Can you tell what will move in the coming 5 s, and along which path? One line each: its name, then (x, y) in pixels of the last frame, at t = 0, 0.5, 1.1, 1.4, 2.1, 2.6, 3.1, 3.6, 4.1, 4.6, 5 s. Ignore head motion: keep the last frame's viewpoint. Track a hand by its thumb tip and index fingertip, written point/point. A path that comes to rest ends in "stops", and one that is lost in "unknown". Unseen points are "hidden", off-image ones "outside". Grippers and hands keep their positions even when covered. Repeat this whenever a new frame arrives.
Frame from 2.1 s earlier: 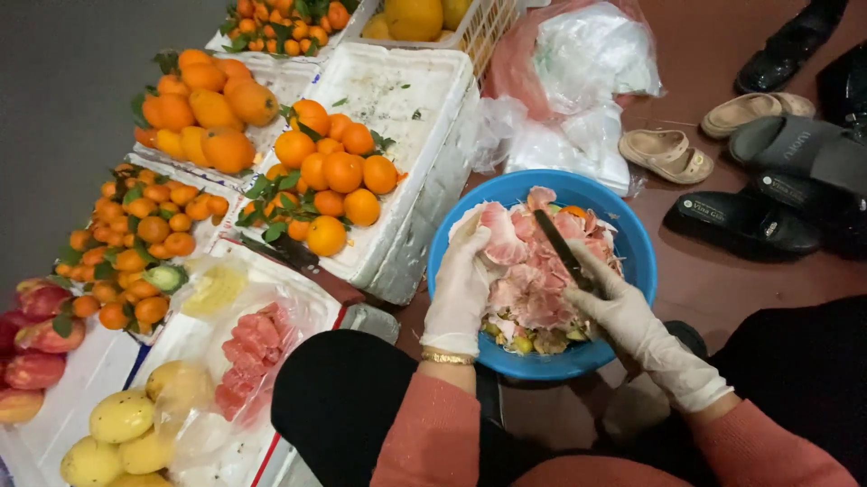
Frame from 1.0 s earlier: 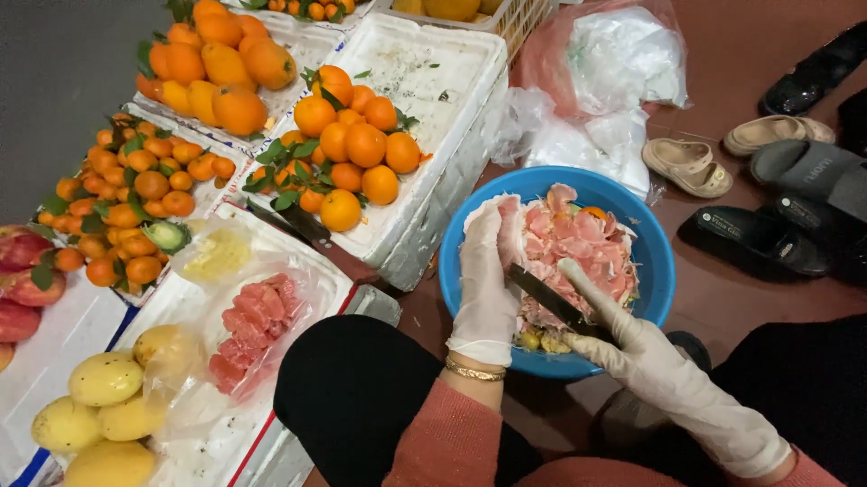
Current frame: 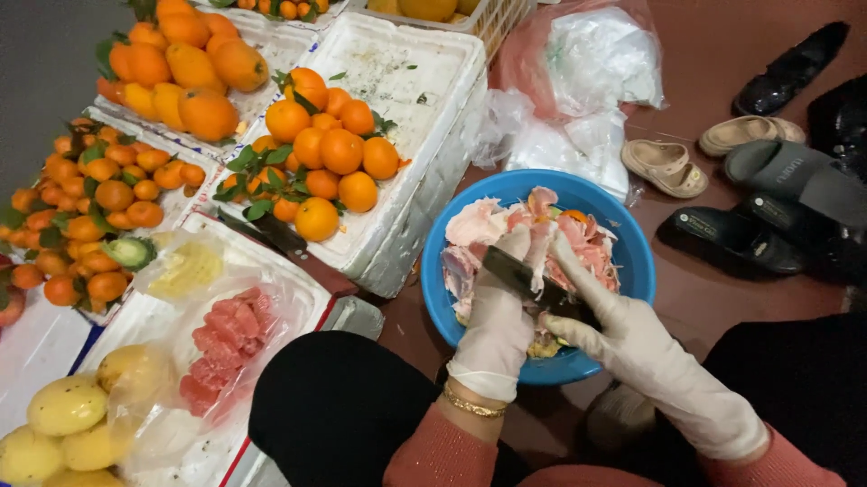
knife with dark blade and wooden handle: (558, 300) (559, 294) (610, 286) (589, 314) (625, 279) (642, 248) (578, 338) stops
pink pomelo segment: (536, 257) (539, 263) (531, 273) (532, 262) (551, 271) (568, 289) (538, 267) (548, 267) (572, 247) (571, 264) (548, 254)
left hand: (519, 236)/(527, 232) (523, 223)/(528, 249) (517, 238)/(538, 226) (512, 234)/(532, 224) (539, 239)/(556, 228) (563, 231)/(558, 289) (525, 231)/(561, 232) (530, 230)/(548, 224) (569, 242)/(574, 219) (557, 247)/(573, 223) (530, 230)/(534, 198)
right hand: (550, 338)/(555, 246) (546, 327)/(546, 263) (607, 317)/(590, 250) (586, 353)/(587, 260) (610, 285)/(589, 239) (640, 230)/(615, 206) (570, 296)/(573, 288) (564, 264)/(558, 255) (578, 263)/(577, 267) (585, 265)/(587, 273) (573, 276)/(570, 277)

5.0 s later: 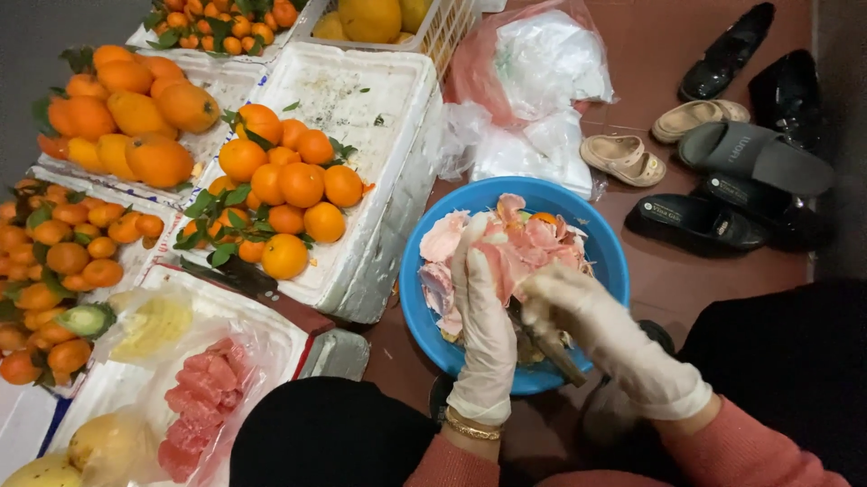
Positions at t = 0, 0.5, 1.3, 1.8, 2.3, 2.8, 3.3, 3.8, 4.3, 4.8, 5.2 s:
pink pomelo segment: (501, 271) (485, 278) (514, 293) (512, 293) (498, 264) (526, 275) (524, 273) (525, 275) (528, 276) stops
left hand: (478, 249)/(481, 214) (466, 257)/(460, 240) (501, 245)/(495, 252) (502, 249)/(514, 241) (495, 237)/(478, 219) (508, 245)/(518, 225) (501, 248)/(507, 239) (506, 247)/(511, 230) (504, 247)/(508, 242) (511, 252)/(524, 243) (510, 239)/(511, 223)
right hand: (534, 285)/(531, 286) (521, 297)/(524, 295) (556, 265)/(550, 251) (553, 284)/(559, 260) (512, 280)/(511, 226) (559, 245)/(552, 206) (543, 277)/(533, 249) (547, 274)/(534, 251) (546, 277)/(535, 257) (552, 279)/(543, 259) (560, 266)/(548, 238)

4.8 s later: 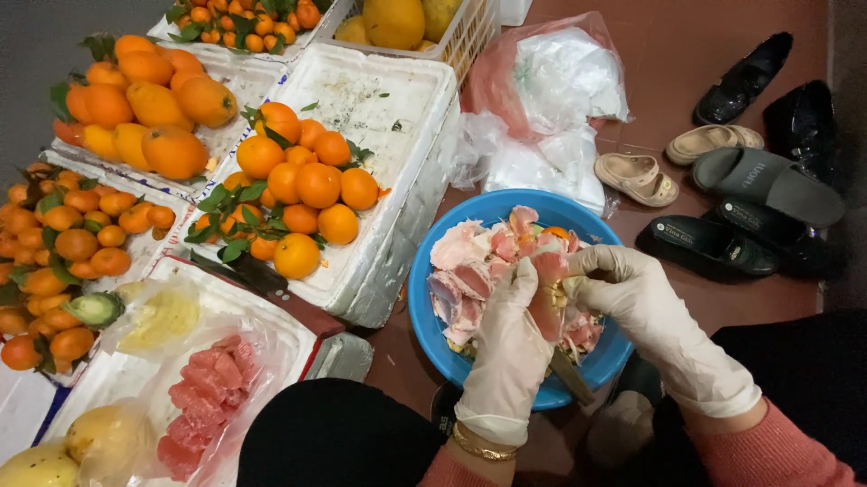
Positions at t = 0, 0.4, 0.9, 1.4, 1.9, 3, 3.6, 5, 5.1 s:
pink pomelo segment: (547, 291) (550, 289) (555, 287) (557, 286) (559, 306) (571, 297) (563, 283) (511, 277) (515, 279)
left hand: (529, 264)/(541, 255) (531, 251)/(532, 235) (542, 273)/(539, 247) (542, 273)/(539, 247) (535, 272)/(562, 265) (567, 280)/(578, 256) (578, 280)/(578, 249) (500, 259)/(491, 240) (496, 247)/(485, 242)
right hand: (567, 292)/(559, 272) (577, 280)/(566, 251) (586, 277)/(578, 252) (593, 276)/(584, 261) (605, 285)/(599, 278) (597, 283)/(595, 281) (585, 290)/(581, 286) (533, 317)/(538, 316) (536, 318)/(541, 321)

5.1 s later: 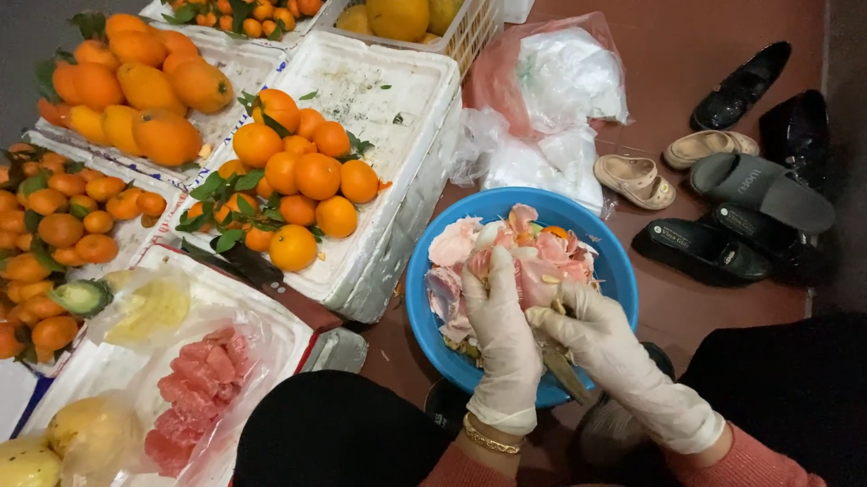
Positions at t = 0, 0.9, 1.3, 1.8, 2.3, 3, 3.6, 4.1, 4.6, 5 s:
pink pomelo segment: (518, 276) (519, 280) (536, 291) (504, 272) (539, 275) (550, 291) (542, 291) (542, 286) stops
left hand: (500, 243)/(487, 238) (516, 240)/(512, 229) (525, 247)/(529, 241) (468, 241)/(498, 220) (514, 239)/(506, 226) (537, 254)/(536, 249) (535, 257)/(535, 260) (516, 248)/(516, 244) (520, 243)/(515, 233) (521, 245)/(516, 234)
right hand: (536, 315)/(541, 319) (587, 281)/(589, 270) (594, 254)/(590, 247) (554, 262)/(554, 243) (546, 273)/(544, 257) (573, 277)/(562, 257) (569, 275)/(561, 257) (572, 266)/(574, 247) (561, 275)/(558, 266) (563, 272)/(565, 273)

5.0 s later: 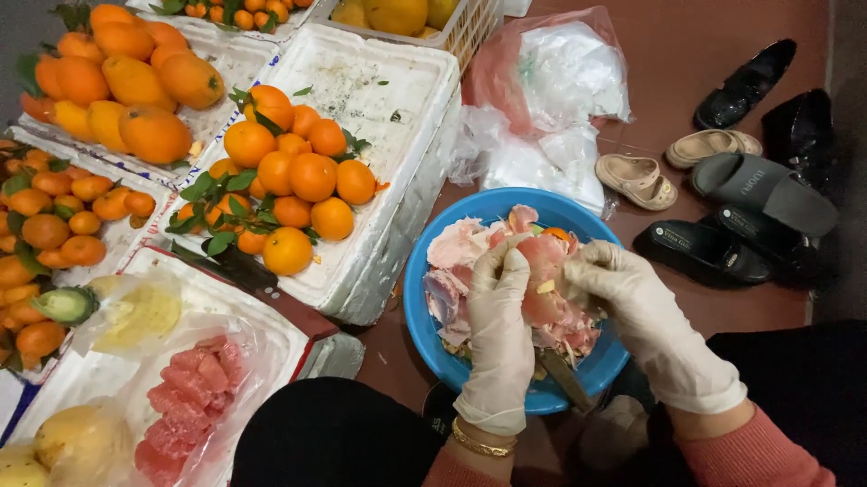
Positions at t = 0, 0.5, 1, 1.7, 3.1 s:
pink pomelo segment: (542, 280) (540, 278) (541, 277) (539, 278) (521, 274)
left hand: (520, 245)/(515, 233) (523, 240)/(518, 229) (522, 240)/(521, 231) (529, 246)/(529, 232) (500, 241)/(507, 227)
right hand: (562, 272)/(564, 273) (565, 280)/(565, 283) (552, 301)/(550, 295) (548, 295)/(549, 285) (585, 274)/(581, 272)

